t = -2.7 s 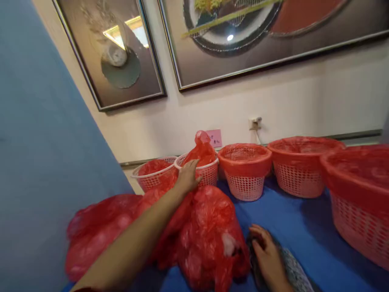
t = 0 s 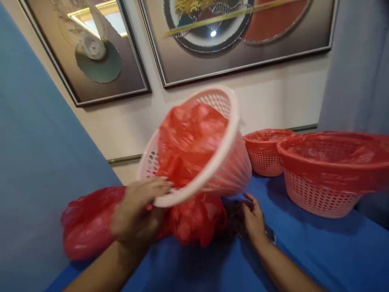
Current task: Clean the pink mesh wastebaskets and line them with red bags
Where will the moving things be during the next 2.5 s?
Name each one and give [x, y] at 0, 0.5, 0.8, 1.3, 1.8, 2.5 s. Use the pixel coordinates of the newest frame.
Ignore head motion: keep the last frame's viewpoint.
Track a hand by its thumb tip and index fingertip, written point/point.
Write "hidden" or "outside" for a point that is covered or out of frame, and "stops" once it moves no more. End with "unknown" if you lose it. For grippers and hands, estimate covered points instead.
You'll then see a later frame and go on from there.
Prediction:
pink mesh wastebasket: [198, 150] [233, 189] [232, 193] [226, 195] [230, 198] [224, 202]
filled red plastic bag: [191, 144] [234, 186] [232, 188] [235, 194] [231, 201] [222, 201]
left hand: [165, 194]/[169, 193] [217, 230]/[230, 229] [223, 242]/[225, 218] [238, 206]/[239, 189] [234, 233]/[245, 228] [212, 215]/[227, 199]
right hand: [243, 202]/[244, 194] [291, 205]/[297, 180] [269, 200]/[279, 176] [262, 204]/[267, 180] [263, 209]/[269, 182] [256, 214]/[261, 187]

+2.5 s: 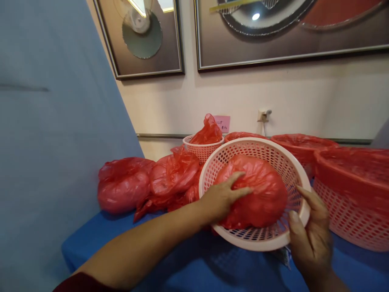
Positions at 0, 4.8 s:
filled red plastic bag: [252, 191] [171, 180]
left hand: [232, 203]/[250, 191] [150, 124]/[156, 124]

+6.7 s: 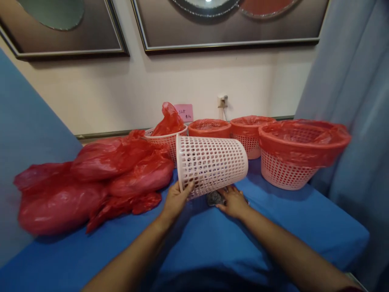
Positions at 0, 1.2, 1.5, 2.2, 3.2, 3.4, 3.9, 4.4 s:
pink mesh wastebasket: [210, 165] [206, 168] [204, 171] [206, 170] [210, 168] [207, 169] [212, 164] [208, 169]
gray cleaning cloth: [224, 199] [206, 173] [230, 166] [241, 166] [215, 177] [238, 164] [214, 177] [229, 164]
left hand: [196, 182]/[197, 178] [203, 205]/[205, 191] [208, 200]/[212, 184] [211, 201]/[214, 188] [215, 208]/[217, 197] [212, 200]/[217, 189] [214, 201]/[214, 190] [215, 201]/[221, 189]
right hand: [220, 203]/[217, 188] [212, 200]/[202, 190] [234, 174]/[229, 164] [240, 165]/[239, 158] [222, 203]/[210, 193] [239, 168]/[236, 160] [220, 205]/[207, 194] [233, 177]/[230, 162]

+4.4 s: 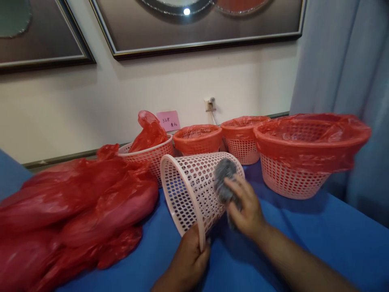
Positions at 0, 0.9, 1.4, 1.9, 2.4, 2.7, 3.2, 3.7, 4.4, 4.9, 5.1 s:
pink mesh wastebasket: [199, 191] [204, 182] [197, 187] [200, 186] [204, 183] [200, 185] [201, 185] [204, 181] [203, 180] [203, 183] [200, 185]
gray cleaning cloth: [226, 185] [202, 215] [237, 180] [227, 182] [203, 216] [241, 183] [227, 184] [205, 212] [208, 209] [216, 192] [243, 189]
left hand: [213, 240]/[219, 218] [204, 236]/[201, 211] [203, 239]/[210, 215] [204, 236]/[216, 221] [211, 235]/[210, 217] [202, 224]/[206, 212] [205, 236]/[219, 213] [212, 232]/[216, 217] [212, 228]/[220, 224] [196, 221]/[200, 211] [201, 220]/[203, 208]
right hand: [234, 200]/[227, 180] [218, 247]/[197, 235] [232, 181]/[238, 169] [233, 194]/[224, 177] [213, 253]/[192, 240] [240, 182]/[236, 169] [232, 194]/[223, 180] [214, 246]/[196, 230] [216, 229]/[203, 210] [225, 211]/[213, 195] [240, 179]/[241, 168]

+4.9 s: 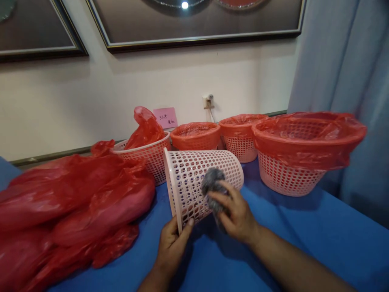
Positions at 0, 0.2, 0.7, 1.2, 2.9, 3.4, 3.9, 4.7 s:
gray cleaning cloth: [214, 191] [240, 187] [229, 183] [208, 195] [239, 187] [232, 186] [202, 213] [202, 212]
left hand: [194, 219]/[197, 209] [198, 218]/[201, 206] [202, 219]/[205, 209] [205, 223]/[209, 216] [202, 225]/[209, 210] [203, 223]/[210, 210] [208, 231]/[206, 217] [206, 228]/[207, 215]
right hand: [222, 209]/[211, 193] [238, 177]/[239, 166] [229, 188]/[225, 173] [217, 216]/[204, 202] [236, 179]/[235, 167] [231, 187]/[227, 173] [210, 246]/[193, 228] [214, 230]/[203, 204]

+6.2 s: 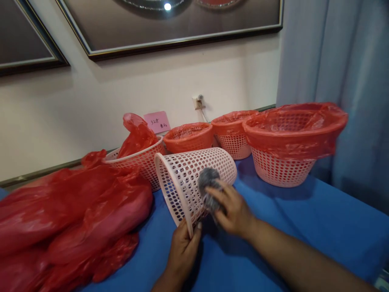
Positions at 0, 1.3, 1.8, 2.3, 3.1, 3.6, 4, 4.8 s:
pink mesh wastebasket: [193, 182] hidden [188, 184] [187, 185] [190, 183] [188, 181] [185, 189] [187, 187]
gray cleaning cloth: [210, 189] [199, 206] [225, 186] [222, 185] [232, 186] [200, 205] [208, 194] [236, 186]
right hand: [219, 205]/[209, 186] [212, 224]/[198, 204] [224, 188]/[221, 171] [223, 190]/[218, 173] [228, 181]/[225, 166] [214, 221]/[199, 204] [218, 213]/[207, 190] [230, 177]/[228, 165]

